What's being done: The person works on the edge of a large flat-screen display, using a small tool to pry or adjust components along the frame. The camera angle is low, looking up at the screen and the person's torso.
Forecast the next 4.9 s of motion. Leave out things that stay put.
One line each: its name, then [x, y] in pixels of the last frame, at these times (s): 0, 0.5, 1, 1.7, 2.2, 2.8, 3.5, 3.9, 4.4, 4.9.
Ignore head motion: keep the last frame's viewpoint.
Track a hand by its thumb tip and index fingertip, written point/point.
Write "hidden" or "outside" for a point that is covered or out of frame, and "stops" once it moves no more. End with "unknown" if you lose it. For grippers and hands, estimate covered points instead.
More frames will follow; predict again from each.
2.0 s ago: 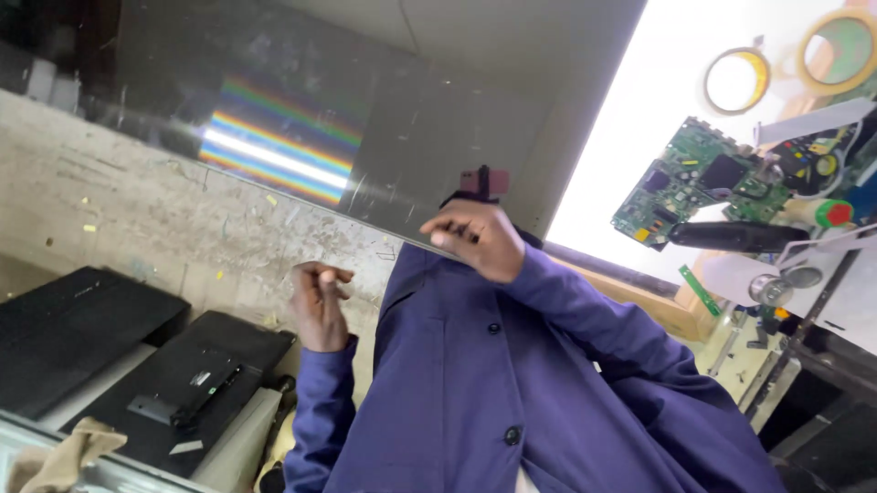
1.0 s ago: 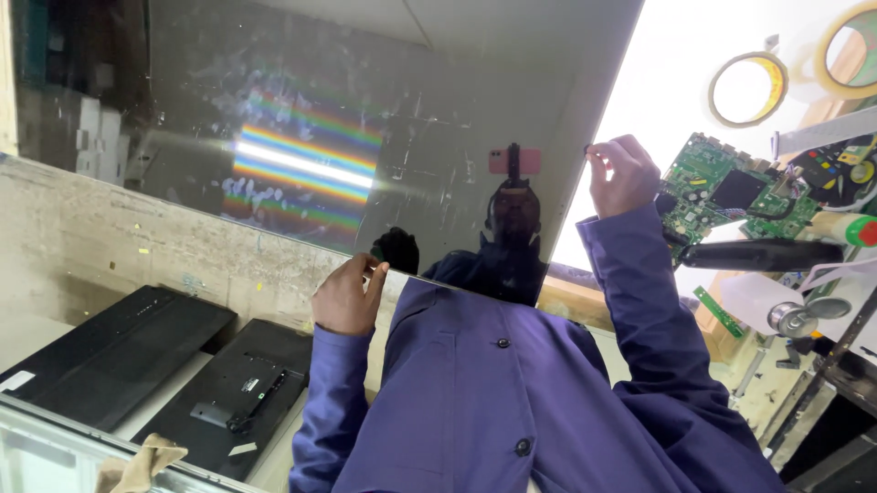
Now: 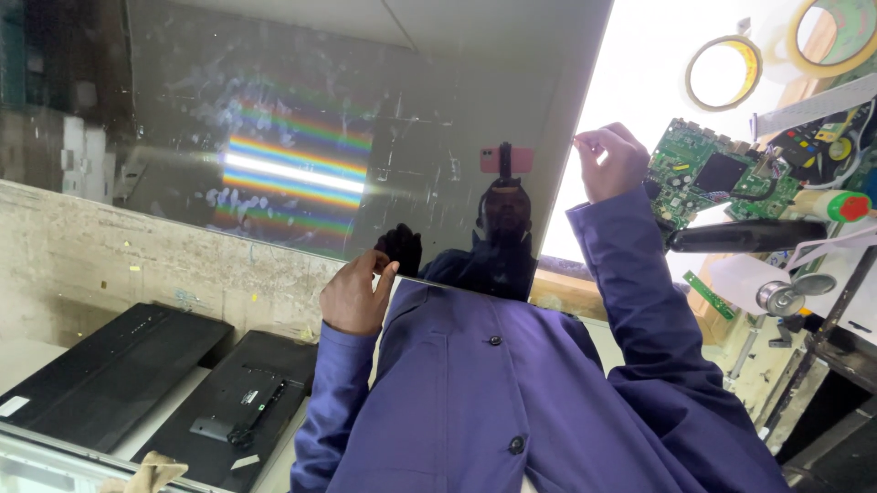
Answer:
left hand: [398, 263]/[384, 267] [405, 261]/[390, 259] [531, 175]/[521, 172] [578, 138]/[568, 137] [573, 127]/[567, 137] [573, 129]/[570, 138] [580, 141]/[569, 140] stops
right hand: [577, 144]/[578, 142] [577, 144]/[579, 146] [579, 143]/[582, 142] [586, 135]/[586, 143] [594, 132]/[590, 140] [574, 139]/[579, 144] [587, 137]/[589, 149] [580, 139]/[582, 142] [582, 139]/[583, 146] [589, 138]/[587, 144]

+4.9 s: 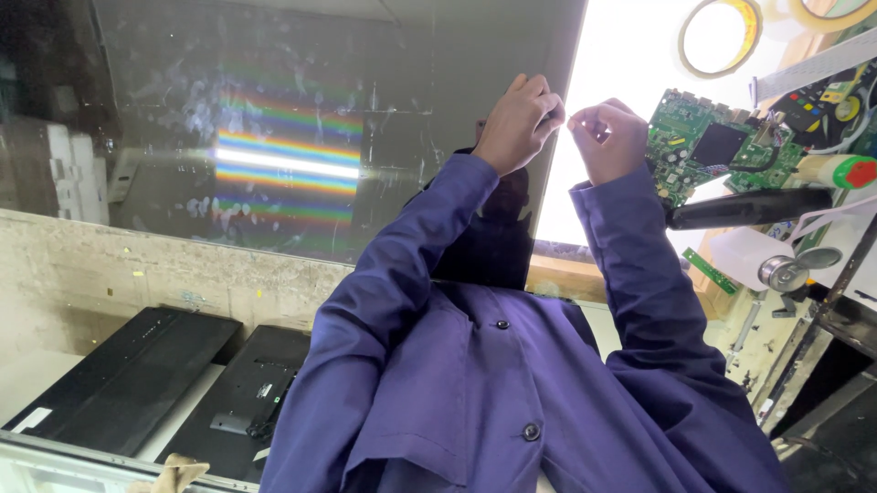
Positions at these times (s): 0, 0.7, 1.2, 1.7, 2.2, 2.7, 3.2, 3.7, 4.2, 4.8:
small thin blade tool: [567, 120] [558, 128] [562, 132] [568, 128] [560, 136] [562, 133] [559, 138] [565, 136] [519, 190] [500, 201]
left hand: [561, 120]/[554, 121] [557, 115]/[552, 123] [568, 137]/[553, 132] [558, 124]/[553, 128] [555, 130]/[548, 134] [562, 137]/[549, 142] [563, 134]/[556, 137] [558, 137]/[553, 137] [518, 175]/[519, 194] [339, 271]/[344, 275]
right hand: [575, 119]/[574, 126] [564, 126]/[565, 143] [579, 131]/[570, 138] [574, 125]/[570, 130] [571, 132]/[569, 146] [571, 130]/[570, 142] [556, 134]/[564, 148] [572, 135]/[571, 145] [520, 191]/[525, 191] [508, 208]/[503, 201]

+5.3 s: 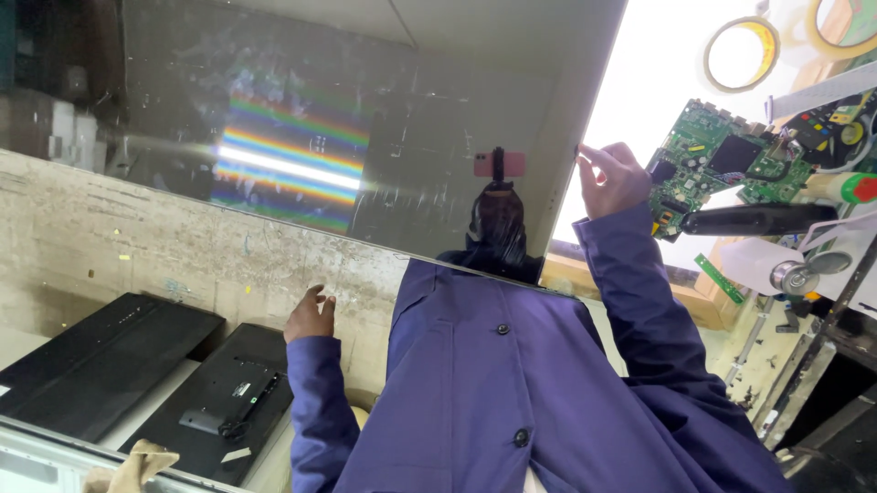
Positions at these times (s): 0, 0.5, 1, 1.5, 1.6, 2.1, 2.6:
left hand: [333, 298]/[322, 288] [341, 276]/[331, 262] [346, 272]/[337, 258] [347, 269]/[338, 253] [351, 268]/[341, 259] [445, 208]/[434, 194] [564, 151]/[564, 140]

